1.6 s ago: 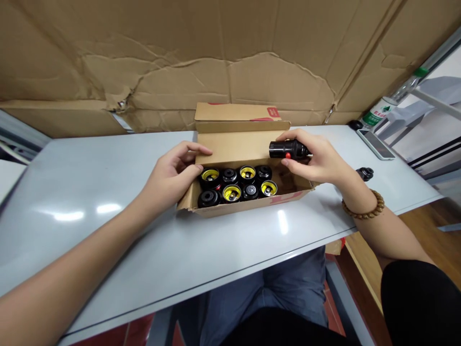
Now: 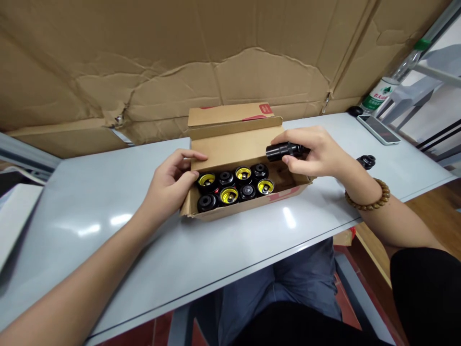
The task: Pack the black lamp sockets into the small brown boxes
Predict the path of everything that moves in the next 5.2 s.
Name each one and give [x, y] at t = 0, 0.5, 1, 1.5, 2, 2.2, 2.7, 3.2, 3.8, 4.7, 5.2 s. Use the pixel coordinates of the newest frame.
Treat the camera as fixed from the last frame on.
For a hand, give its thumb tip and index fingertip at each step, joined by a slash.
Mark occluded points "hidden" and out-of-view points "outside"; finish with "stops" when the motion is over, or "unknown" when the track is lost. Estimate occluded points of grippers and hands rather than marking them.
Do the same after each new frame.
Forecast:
black lamp socket with red switch: [285, 152] [283, 146] [285, 153] [283, 147] [286, 168] [283, 175] [281, 184] stops
black lamp socket with red switch: hidden hidden hidden hidden hidden hidden hidden [343, 172] [293, 120] [286, 146] [288, 153]
right hand: [286, 159]/[275, 154] [279, 159]/[272, 145] [284, 160]/[275, 154] [281, 159]/[272, 144] [279, 179]/[287, 173] [274, 185]/[286, 182] [284, 158]/[289, 167] [347, 174]/[347, 176] [287, 133]/[288, 106] [278, 160]/[270, 138] [272, 167]/[271, 150]

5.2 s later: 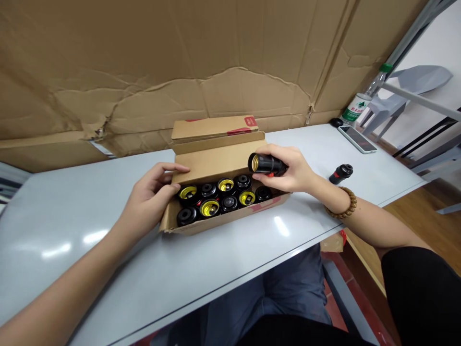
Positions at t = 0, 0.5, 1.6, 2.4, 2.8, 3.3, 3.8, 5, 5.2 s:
black lamp socket with red switch: [267, 165] [266, 158] [270, 154] [268, 155] [262, 168] [257, 181] stops
black lamp socket with red switch: [341, 174] [341, 174] [341, 174] [341, 174] [341, 174] [341, 174] [341, 174] [251, 152] [243, 159]
right hand: [252, 179]/[251, 162] [255, 176]/[251, 153] [250, 174]/[257, 151] [256, 168]/[255, 154] [262, 177]/[255, 165] [266, 182]/[264, 188] [265, 180]/[264, 187] [260, 163]/[256, 146] [256, 163]/[250, 152]

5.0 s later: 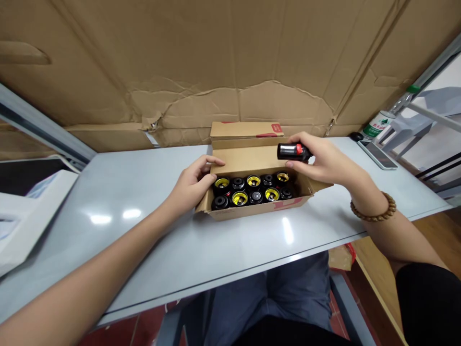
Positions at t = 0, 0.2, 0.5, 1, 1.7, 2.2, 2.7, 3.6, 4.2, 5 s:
black lamp socket with red switch: [294, 152] [287, 157] [293, 158] [297, 160] [304, 151] [307, 151] [304, 152] [304, 153] stops
right hand: [287, 165]/[284, 150] [284, 164]/[278, 154] [285, 172]/[287, 152] [288, 172]/[282, 151] [291, 162]/[292, 140] [296, 161]/[294, 141] [292, 164]/[289, 140] [292, 164]/[293, 147] [287, 168]/[290, 147] [290, 164]/[291, 152]

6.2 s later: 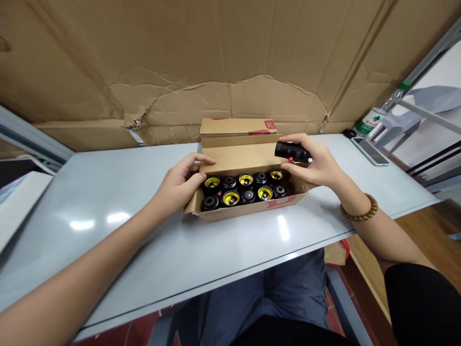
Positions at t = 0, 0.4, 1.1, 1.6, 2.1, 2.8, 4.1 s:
black lamp socket with red switch: [292, 152] [299, 150] [295, 154] [302, 164] [292, 175] [288, 176] [285, 174]
left hand: [207, 174]/[212, 165] [208, 174]/[212, 164] [208, 175]/[212, 165] [207, 174]/[212, 165] [206, 174]/[212, 165] [205, 174]/[212, 166] [187, 153]/[185, 147]
right hand: [282, 164]/[277, 143] [287, 160]/[283, 144] [286, 162]/[283, 147] [294, 172]/[297, 161] [292, 185]/[288, 174] [289, 183]/[286, 174] [291, 164]/[287, 153]

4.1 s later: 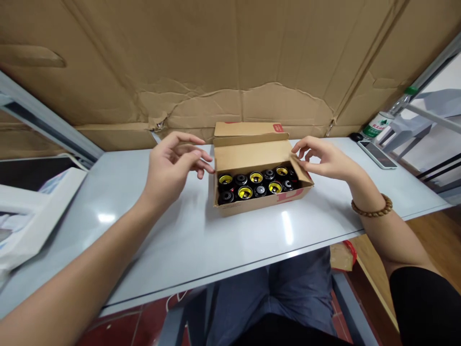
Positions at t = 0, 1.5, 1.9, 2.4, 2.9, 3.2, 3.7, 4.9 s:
small brown box with red print: [258, 181] [257, 186] [255, 182] [252, 156] [253, 156] [253, 157] [253, 166] [258, 171]
small brown box with red print: [250, 130] [250, 130] [250, 130] [250, 130] [250, 130] [250, 130] [245, 139] [251, 142]
left hand: [206, 152]/[204, 147] [237, 190]/[246, 188] [237, 195]/[245, 179] [232, 171]/[213, 134] [236, 172]/[226, 148] [237, 167]/[226, 147] [212, 149]/[213, 140] [220, 163]/[225, 151]
right hand: [299, 165]/[294, 155] [289, 191]/[274, 177] [276, 192]/[266, 164] [277, 166]/[288, 125] [273, 168]/[273, 135] [276, 170]/[276, 132] [284, 159]/[280, 134] [291, 150]/[285, 136]

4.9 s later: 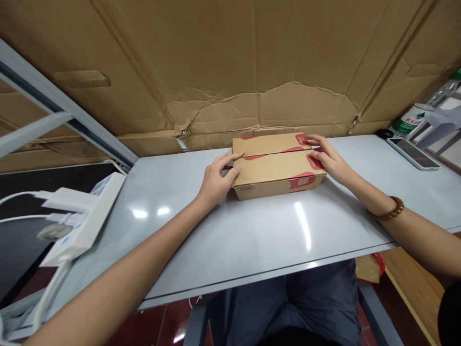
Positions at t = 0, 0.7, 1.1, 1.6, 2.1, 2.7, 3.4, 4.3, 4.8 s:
small brown box with red print: [277, 174] [282, 184] [280, 186] [281, 190] [280, 193] [281, 193] [281, 193] [281, 196] [279, 196]
small brown box with red print: [272, 145] [276, 153] [270, 155] [274, 157] [275, 158] stops
left hand: [239, 166]/[244, 154] [238, 165]/[240, 155] [240, 163]/[233, 144] [243, 168]/[239, 149] [241, 170]/[237, 151] [240, 170]/[238, 151] [237, 157]/[241, 155] [238, 161]/[245, 162] unknown
right hand: [311, 151]/[304, 137] [310, 152]/[306, 140] [308, 155]/[300, 137] [310, 152]/[304, 139] [316, 161]/[302, 139] [318, 165]/[302, 137] [312, 146]/[303, 144] [311, 147]/[307, 154] [308, 169]/[303, 162]

